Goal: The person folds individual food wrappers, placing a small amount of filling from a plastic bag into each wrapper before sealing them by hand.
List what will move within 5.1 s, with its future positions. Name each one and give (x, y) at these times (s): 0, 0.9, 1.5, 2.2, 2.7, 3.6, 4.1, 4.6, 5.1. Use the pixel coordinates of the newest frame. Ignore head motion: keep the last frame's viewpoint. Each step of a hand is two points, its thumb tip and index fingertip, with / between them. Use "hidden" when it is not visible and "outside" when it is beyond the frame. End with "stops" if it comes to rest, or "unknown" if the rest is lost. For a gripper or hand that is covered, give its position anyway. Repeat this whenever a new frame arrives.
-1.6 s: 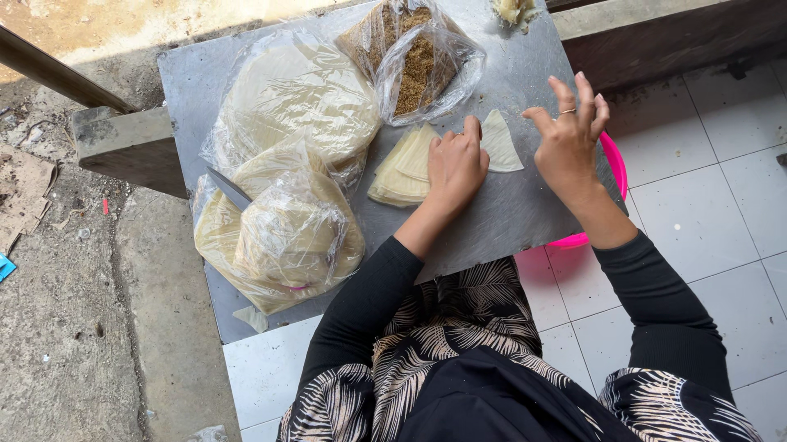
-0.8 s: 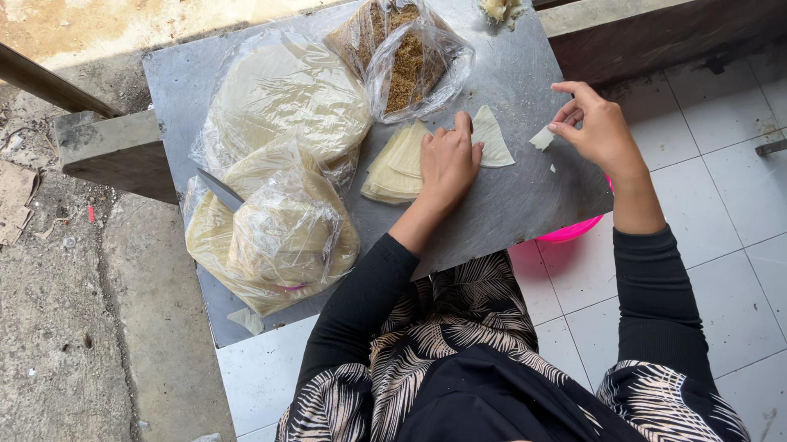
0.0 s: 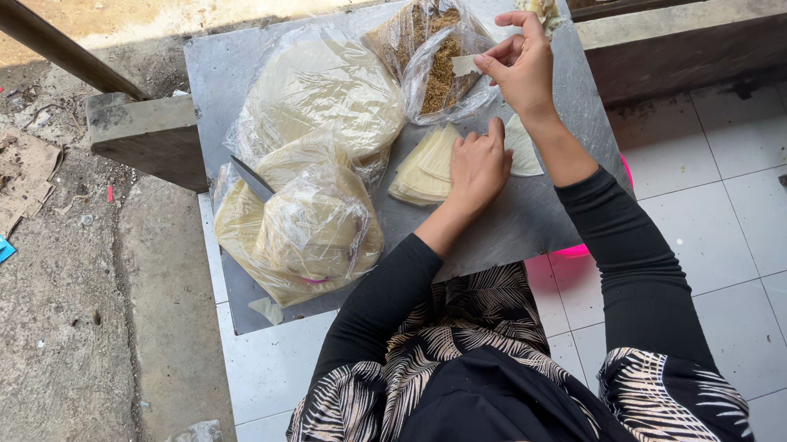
small pale plastic scoop: (465, 65) (454, 69) (456, 77) (452, 73) (500, 88) (521, 154) (561, 138) (579, 157) (579, 157)
left hand: (509, 154)/(497, 133) (507, 151)/(495, 127) (507, 154)/(494, 135) (508, 152)/(496, 129) (506, 149)/(497, 138) (495, 142)/(496, 125) (505, 143)/(499, 124) (503, 149)/(507, 137) (493, 155)/(505, 148)
right hand: (477, 59)/(499, 23) (458, 63)/(482, 34) (458, 69)/(478, 39) (460, 67)/(485, 40) (521, 84)/(552, 57) (541, 147)/(568, 128) (582, 136)/(605, 124) (546, 163)/(566, 137) (539, 148)/(572, 114)

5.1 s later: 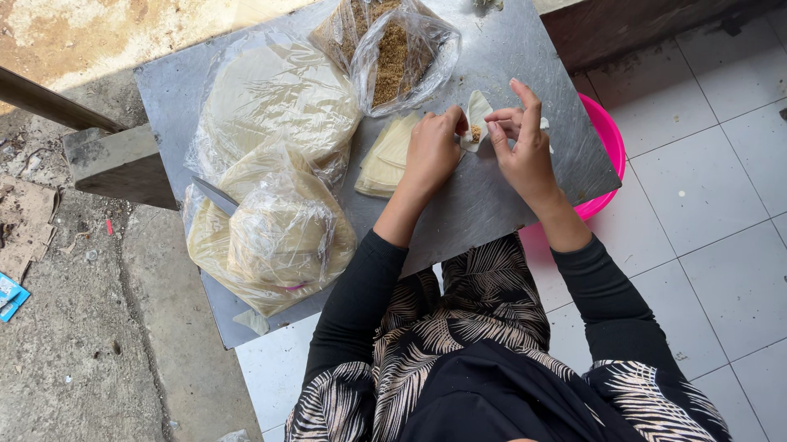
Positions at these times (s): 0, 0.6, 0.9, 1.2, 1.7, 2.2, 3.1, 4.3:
left hand: (451, 137)/(461, 127) (450, 137)/(459, 121) (455, 139)/(463, 131) (461, 136)/(461, 130) (473, 140)/(464, 128) (469, 123)/(459, 121) (464, 115)/(461, 118) (436, 97)/(418, 73)
right hand: (492, 123)/(515, 83) (485, 133)/(487, 97) (482, 141)/(478, 106) (471, 152)/(478, 102) (479, 127)/(484, 81) (482, 124)/(488, 83) (483, 122)/(488, 81) (492, 129)/(473, 76)

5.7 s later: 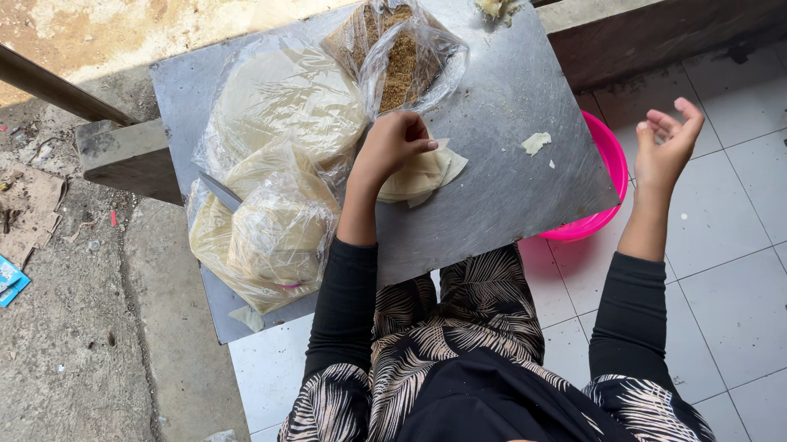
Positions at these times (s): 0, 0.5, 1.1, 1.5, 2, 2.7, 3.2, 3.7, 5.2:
triangular pastry wrapper: (440, 162) (489, 145) (483, 157) stops
left hand: (433, 143)/(421, 142) (503, 157)/(490, 149) (467, 149)/(447, 138) (474, 159)/(452, 144) (472, 155)/(456, 144) (473, 153)/(458, 139) stops
right hand: (640, 131)/(675, 104) (542, 57)/(530, 40) (514, 128)/(487, 120) (510, 142)/(479, 122) (547, 60)/(523, 40) (533, 44)/(511, 41) (520, 122)/(489, 117) (521, 127)/(494, 125) (509, 152)/(486, 143)

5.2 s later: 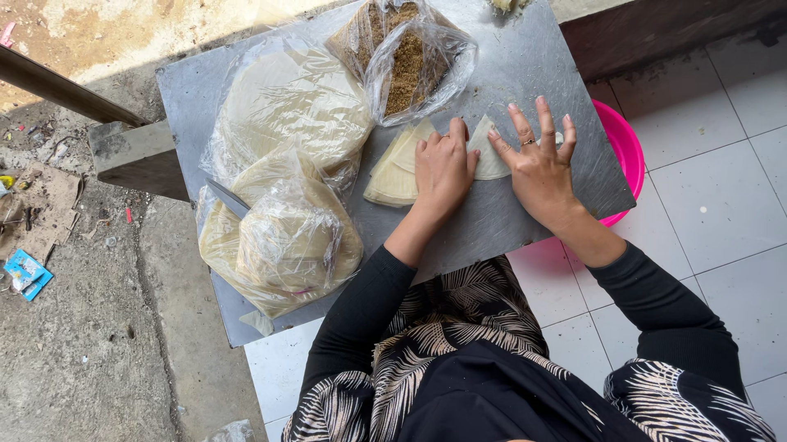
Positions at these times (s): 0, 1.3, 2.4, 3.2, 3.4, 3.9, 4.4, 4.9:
small pale plastic scoop: (557, 138) (557, 138) (492, 89) (407, 98) (406, 95) (438, 95) (496, 151) (536, 135)
right hand: (515, 149)/(492, 140) (569, 143)/(563, 119) (498, 99)/(502, 71) (408, 89)/(423, 66) (408, 85)/(426, 66) (460, 93)/(481, 77) (512, 149)/(530, 142) (548, 139)/(560, 128)

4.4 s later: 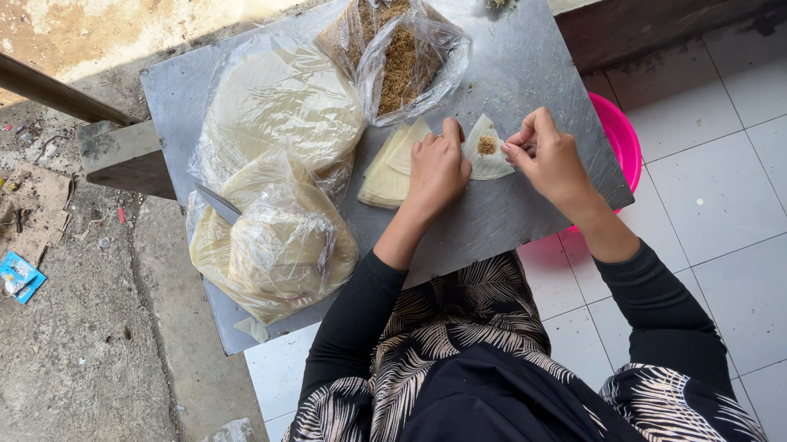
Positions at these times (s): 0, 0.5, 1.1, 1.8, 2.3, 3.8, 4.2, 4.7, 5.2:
small pale plastic scoop: (489, 146) (530, 130) (531, 131) (531, 131) (531, 131) (531, 131) (531, 131) (531, 131) hidden
triangular pastry wrapper: (487, 151) (487, 151) (483, 149) (485, 149) (479, 149) (472, 141) (471, 146) (469, 139) (469, 125)
left hand: (461, 159)/(455, 135) (460, 157)/(459, 135) (457, 153)/(461, 133) (467, 170)/(471, 139) (465, 170)/(471, 152) (464, 144)/(465, 147) (464, 146)/(460, 147) (452, 120)/(444, 91) (403, 130)/(383, 124)
right hand: (506, 144)/(524, 135) (543, 132)/(556, 121) (503, 164)/(515, 156) (498, 164)/(511, 157) (479, 176)/(490, 152) (477, 151)/(484, 142) (478, 149)/(483, 143) (487, 156)/(477, 124) (477, 136)/(471, 97)

